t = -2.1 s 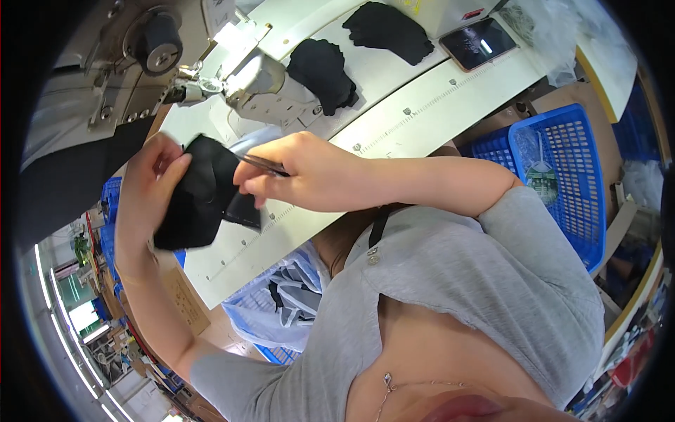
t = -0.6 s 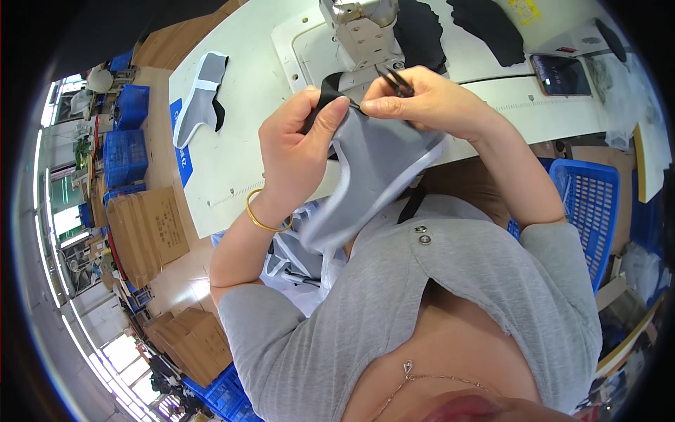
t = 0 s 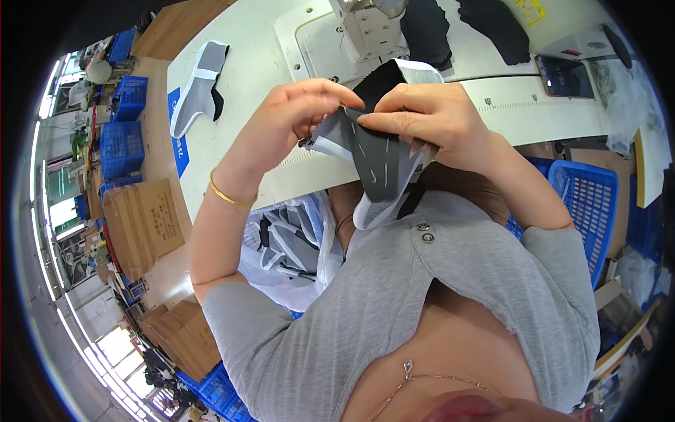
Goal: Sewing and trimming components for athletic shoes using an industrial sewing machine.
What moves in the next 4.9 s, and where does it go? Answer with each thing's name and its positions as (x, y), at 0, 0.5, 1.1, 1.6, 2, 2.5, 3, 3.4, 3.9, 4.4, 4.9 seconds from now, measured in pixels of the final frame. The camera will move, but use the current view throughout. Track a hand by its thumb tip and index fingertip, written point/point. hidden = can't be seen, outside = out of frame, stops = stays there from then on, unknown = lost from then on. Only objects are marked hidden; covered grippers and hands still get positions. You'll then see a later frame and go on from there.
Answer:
grey shoe upper with black lining: (382, 148) (393, 159) (390, 154) (358, 97) (347, 84) (350, 74) (372, 79) (369, 68) (360, 56) (320, 53) (272, 83)
black thread snips: (413, 101) (430, 119) (430, 121) (438, 28) (435, 9) (425, 23) (433, 28) (426, 9) (424, 7) (426, 10) (390, 79)
left hand: (336, 94)/(350, 103) (356, 139)/(353, 137) (352, 128)/(346, 120) (326, 8)/(327, 4) outside (294, 20)/(295, 7) (358, 67)/(361, 27) (343, 42)/(348, 11) (335, 32)/(337, 3) (332, 93)/(290, 69) (244, 73)/(254, 80)
right hand: (393, 133)/(373, 119) (390, 135)/(387, 118) (396, 135)/(394, 121) (383, 34)/(381, 39) (377, 15)/(379, 22) (375, 24)/(373, 31) (375, 25)/(365, 27) (373, 13)/(367, 18) (370, 11)/(380, 26) (378, 20)/(381, 28) (357, 137)/(328, 68)

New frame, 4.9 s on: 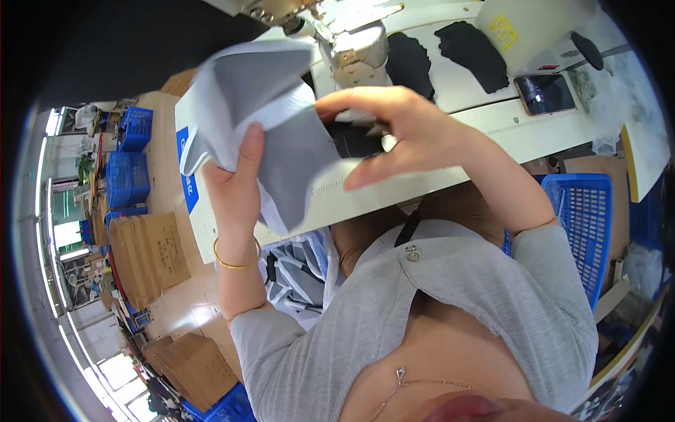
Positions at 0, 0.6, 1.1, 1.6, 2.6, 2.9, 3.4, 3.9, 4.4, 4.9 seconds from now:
grey shoe upper with black lining: (274, 132) (361, 204) (368, 195) (361, 198) (361, 205) (362, 200) (303, 163) (284, 84) (276, 79) (289, 61)
black thread snips: (374, 128) (408, 134) (421, 125) (430, 152) (412, 160) (421, 154) (414, 116) (412, 62) (404, 69) (401, 71)
left hand: (250, 124)/(258, 128) (375, 187)/(382, 175) (373, 161)/(377, 155) (359, 162)/(369, 155) (381, 171)/(368, 168) (374, 172)/(364, 169) (323, 109)/(326, 103) (307, 40)/(322, 32) (285, 35)/(285, 29) (225, 70)/(210, 67)
right hand: (349, 181)/(321, 120) (390, 164)/(378, 162) (389, 153)/(394, 157) (405, 160)/(391, 161) (411, 159)/(413, 150) (415, 159)/(414, 151) (375, 128)/(376, 130) (363, 64)/(361, 75) (355, 73)/(350, 79) (359, 75)/(358, 84)

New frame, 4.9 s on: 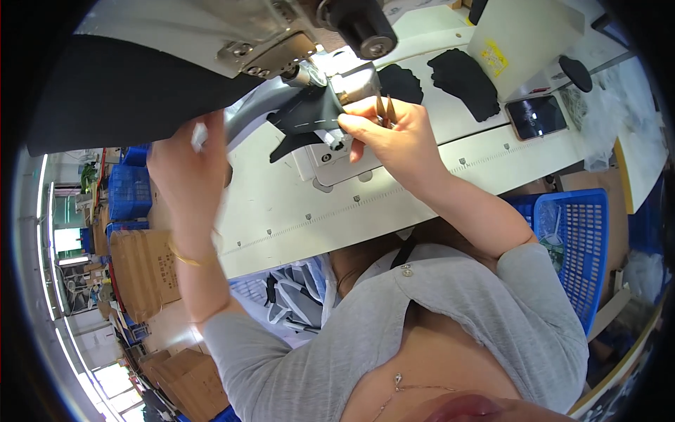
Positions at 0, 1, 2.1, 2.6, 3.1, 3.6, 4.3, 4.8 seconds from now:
grey shoe upper with black lining: (280, 105) (249, 101) (298, 102) (292, 97) (328, 241) (351, 243) (355, 241) (356, 233)
black thread snips: (385, 113) (368, 112) (369, 143) (377, 157) (350, 188) (359, 180) (356, 190) (363, 181)
left hand: (220, 113)/(207, 108) (314, 117)/(313, 101) (307, 119)/(289, 89) (288, 95)/(284, 81) (287, 184)/(294, 182) (315, 185)/(328, 188) (315, 172)/(337, 184) (313, 165)/(331, 166)
right hand: (345, 119)/(344, 128) (331, 122)/(321, 127) (346, 143)/(335, 122) (348, 171)/(331, 165) (320, 210)/(321, 193) (349, 193)/(349, 174) (361, 202)/(362, 183) (343, 196)/(351, 186)

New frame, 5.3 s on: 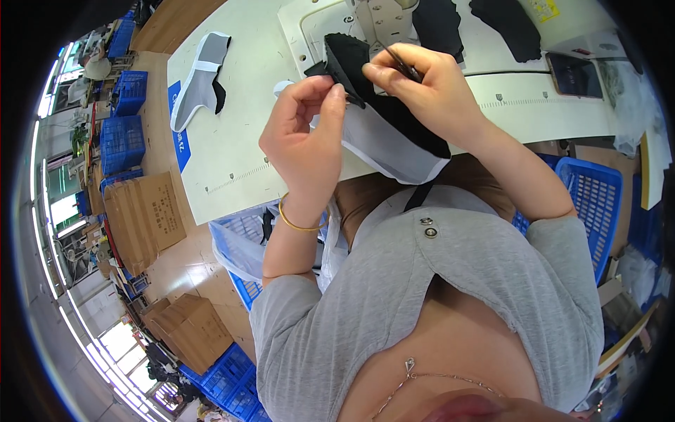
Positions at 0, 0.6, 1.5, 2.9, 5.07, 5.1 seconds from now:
grey shoe upper with black lining: (380, 132) (383, 133) (364, 116) (357, 130) hidden hidden
grey shoe upper with black lining: (201, 82) (201, 82) (201, 82) (201, 82) (377, 122) (383, 120)
black thread snips: (402, 64) (351, 69) (359, 95) (358, 103) (444, 92) (449, 95)
left hand: (339, 91)/(325, 81) (341, 90)/(337, 77) (320, 86)/(318, 79) (315, 95)/(316, 86) (320, 89)/(335, 87) (325, 85)/(340, 86)
right hand: (371, 78)/(378, 76) (354, 88)/(365, 67) (361, 113)/(370, 90) (363, 118)/(371, 96) (413, 103)/(413, 101) (422, 98)/(422, 99)

